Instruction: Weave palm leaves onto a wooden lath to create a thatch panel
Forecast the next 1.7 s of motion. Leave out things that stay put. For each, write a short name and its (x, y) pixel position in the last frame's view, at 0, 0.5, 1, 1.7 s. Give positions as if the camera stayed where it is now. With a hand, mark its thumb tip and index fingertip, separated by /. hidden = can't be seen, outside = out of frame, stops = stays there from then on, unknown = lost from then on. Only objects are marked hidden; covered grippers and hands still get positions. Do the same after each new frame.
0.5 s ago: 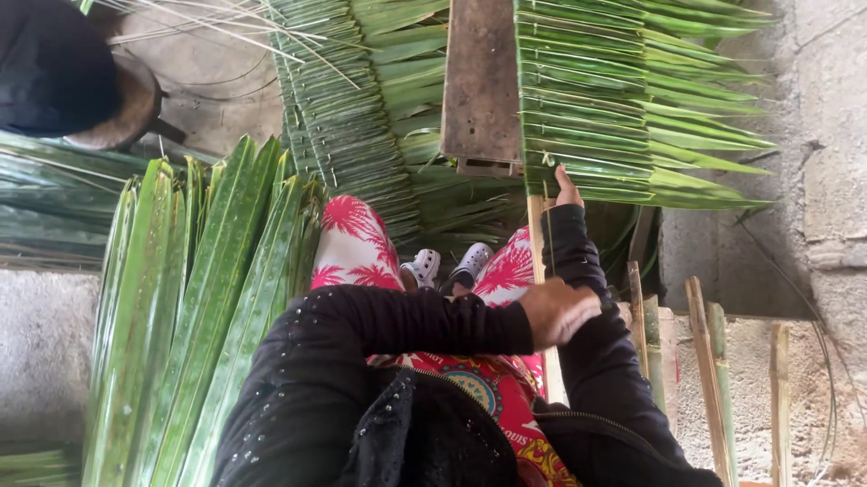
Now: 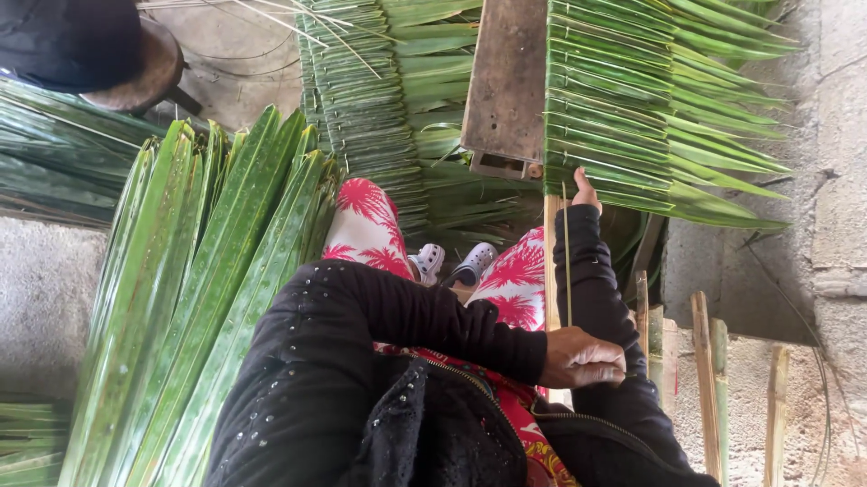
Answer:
palm leaf thatch panel on a wooden lath: (626, 115) (621, 119) (633, 108) (668, 99)
thin binding strip: (566, 257) (563, 258) (591, 247) hidden
left hand: (624, 376)/(629, 379) (623, 379)/(629, 385) (694, 333)/(722, 313) (417, 220)/(408, 204)
right hand: (577, 166)/(582, 177) (567, 165)/(574, 184) (592, 176)/(561, 190) (589, 211)/(575, 238)

